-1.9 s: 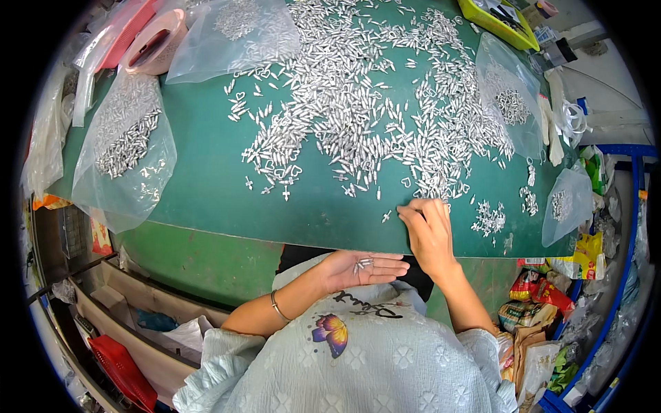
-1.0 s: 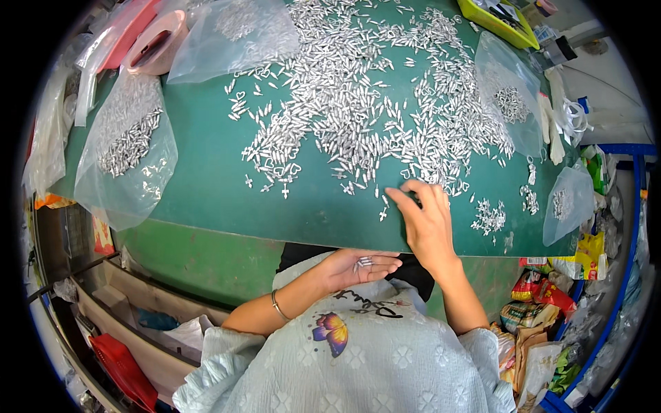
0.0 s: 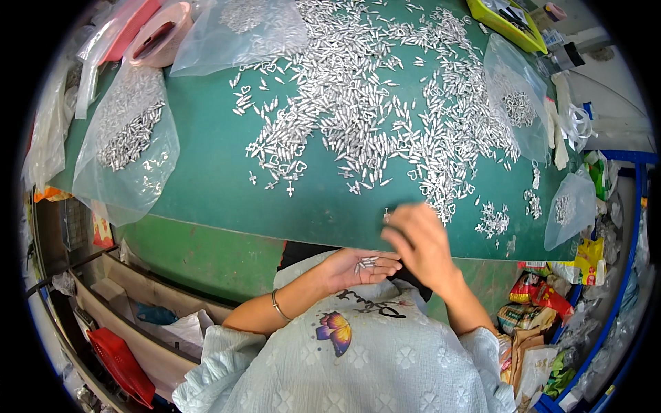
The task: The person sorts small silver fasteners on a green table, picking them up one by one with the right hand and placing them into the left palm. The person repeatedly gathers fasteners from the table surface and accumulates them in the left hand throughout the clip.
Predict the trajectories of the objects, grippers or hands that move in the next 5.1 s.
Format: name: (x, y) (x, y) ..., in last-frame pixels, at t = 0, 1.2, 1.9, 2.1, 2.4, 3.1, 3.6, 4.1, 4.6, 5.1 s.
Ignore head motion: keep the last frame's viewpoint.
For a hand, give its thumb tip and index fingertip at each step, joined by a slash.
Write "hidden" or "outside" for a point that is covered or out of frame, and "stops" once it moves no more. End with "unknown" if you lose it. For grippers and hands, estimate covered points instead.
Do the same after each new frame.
handful of silver fasteners: (366, 264) (345, 266) (344, 267) (344, 267) (348, 263) (349, 263) (350, 262) (349, 265) (349, 264) (347, 257)
left hand: (374, 246)/(396, 256) (357, 249)/(376, 255) (356, 256)/(376, 256) (357, 254)/(377, 258) (359, 245)/(380, 254) (361, 247)/(382, 254) (359, 247)/(378, 254) (363, 252)/(378, 258) (360, 250)/(377, 257) (340, 222)/(375, 238)
right hand: (388, 232)/(390, 218) (371, 195)/(367, 184) (399, 198)/(396, 184) (405, 194)/(408, 178) (378, 200)/(381, 186) (385, 197)/(381, 187) (367, 197)/(367, 187) (379, 175)/(377, 151) (374, 193)/(378, 164) (364, 249)/(355, 224)

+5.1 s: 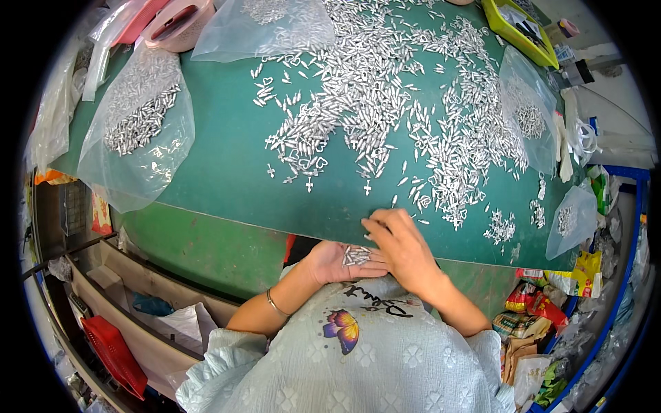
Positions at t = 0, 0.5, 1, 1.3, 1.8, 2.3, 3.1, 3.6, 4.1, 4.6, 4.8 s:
handful of silver fasteners: (356, 256) (358, 255) (358, 255) (354, 257) (361, 257) (370, 262) (375, 263) (371, 264) (365, 263) stops
left hand: (351, 222)/(385, 238) (355, 216)/(392, 242) (355, 220)/(389, 243) (353, 222)/(386, 239) (360, 223)/(394, 245) (380, 245)/(393, 253) (387, 251)/(400, 257) (380, 249)/(397, 258) stops
right hand: (376, 249)/(368, 224) (381, 222)/(381, 198) (385, 237)/(388, 220) (373, 258)/(371, 245) (393, 249)/(398, 237) (395, 261)/(396, 251) (444, 206)/(452, 200) (404, 243)/(406, 236) (405, 204)/(411, 192) (409, 202)/(412, 191) (413, 199)/(416, 192)

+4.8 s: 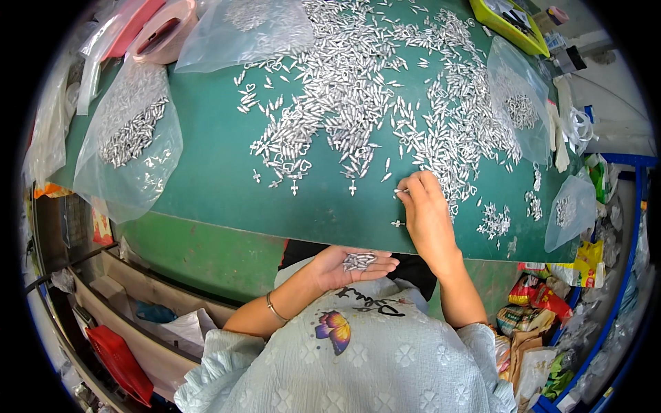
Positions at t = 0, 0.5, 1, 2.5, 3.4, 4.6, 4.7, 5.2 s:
handful of silver fasteners: (358, 262) (353, 262) (347, 259) (331, 261) (345, 260) (340, 260) (337, 262) (332, 265)
left hand: (368, 246)/(387, 255) (360, 244)/(382, 252) (350, 238)/(376, 253) (339, 240)/(362, 245) (351, 241)/(370, 251) (353, 241)/(357, 245) (351, 241)/(357, 244) (349, 246)/(356, 250)
right hand: (401, 197)/(404, 190) (368, 209)/(366, 199) (366, 235)/(364, 224) (346, 268)/(338, 258) (374, 220)/(371, 208) (343, 261)/(329, 243) (341, 263)/(334, 245) (337, 266)/(334, 260)

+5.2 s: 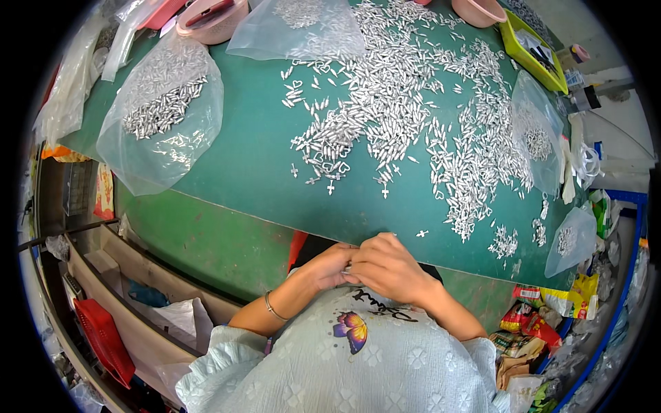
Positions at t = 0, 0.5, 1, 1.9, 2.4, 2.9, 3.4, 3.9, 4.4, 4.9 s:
handful of silver fasteners: (348, 268) (355, 267) (357, 267) (361, 281) (361, 274) (360, 268) (363, 270) (363, 265) (356, 266) (352, 267)
left hand: (367, 251)/(373, 257) (369, 253)/(383, 262) (371, 252)/(384, 261) (377, 261)/(386, 270) (376, 255)/(377, 274) (374, 250)/(376, 267) (372, 250)/(383, 261) (371, 244)/(392, 258) (365, 245)/(387, 258) (361, 247)/(377, 257)
right hand: (359, 268)/(357, 262) (394, 184)/(397, 177) (392, 211)/(393, 204) (407, 176)/(410, 153) (393, 178)/(394, 164) (435, 176)/(439, 165) (398, 212)/(400, 202) (399, 215)/(401, 205) (409, 204)/(412, 192) (372, 247)/(372, 235)

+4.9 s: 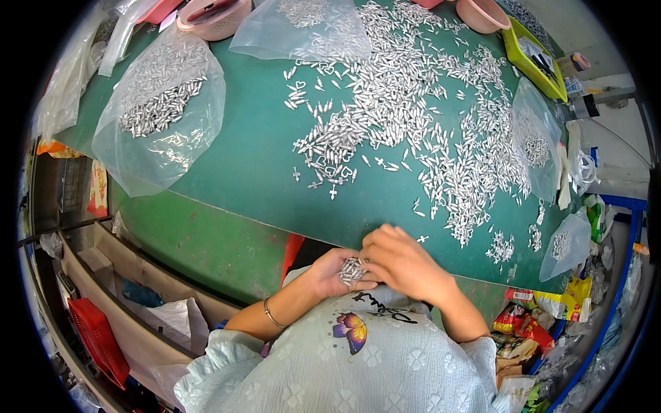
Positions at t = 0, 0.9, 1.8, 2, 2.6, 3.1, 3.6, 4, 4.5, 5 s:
handful of silver fasteners: (351, 271) (351, 266) (350, 274) (351, 273) (341, 265) (334, 263) (328, 262) (331, 261) (330, 270) hidden
left hand: (360, 250)/(376, 261) (358, 250)/(369, 258) (365, 253)/(371, 265) (366, 254)/(368, 270) (351, 244)/(351, 262) (341, 241)/(352, 251) (337, 240)/(341, 253) (336, 241)/(346, 253) (339, 247)/(342, 262) (128, 104)/(140, 93)
right hand: (373, 252)/(374, 240) (356, 192)/(358, 180) (360, 197)/(354, 178) (398, 208)/(393, 193) (365, 209)/(366, 201) (344, 191)/(347, 182) (333, 183)/(327, 171) (342, 198)/(339, 188) (369, 250)/(367, 243) (379, 248)/(378, 246)

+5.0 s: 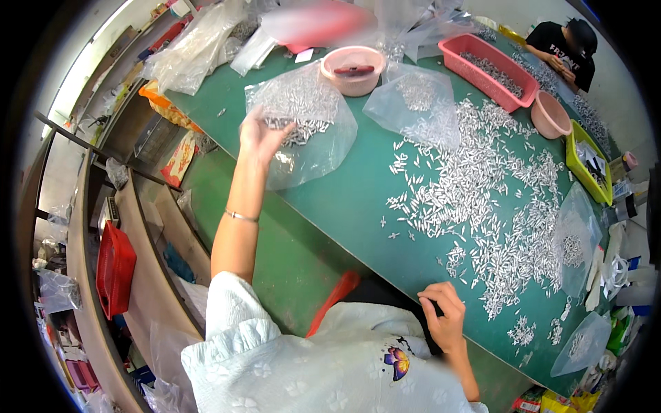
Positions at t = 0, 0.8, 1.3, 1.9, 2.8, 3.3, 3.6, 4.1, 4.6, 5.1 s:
large pile of silver fasteners: (475, 186) (479, 201) (482, 200) (482, 203) (472, 209) (468, 212) stops
left hand: (267, 110)/(278, 106) (478, 173)/(482, 153) (473, 214)/(487, 194) (435, 248)/(455, 238) (418, 256)/(429, 248) (430, 307)/(442, 298) (435, 308)/(446, 303) (432, 321)/(441, 333) (428, 323)/(437, 330) (437, 321)/(443, 333)
right hand: (424, 298)/(424, 295) (526, 187)/(542, 174) (497, 190)/(508, 179) (442, 263)/(461, 231) (460, 273)/(468, 262) (477, 277)/(483, 273) (480, 279)/(484, 272) (471, 282)/(477, 273) (458, 307)/(463, 297) (462, 291)/(468, 279)

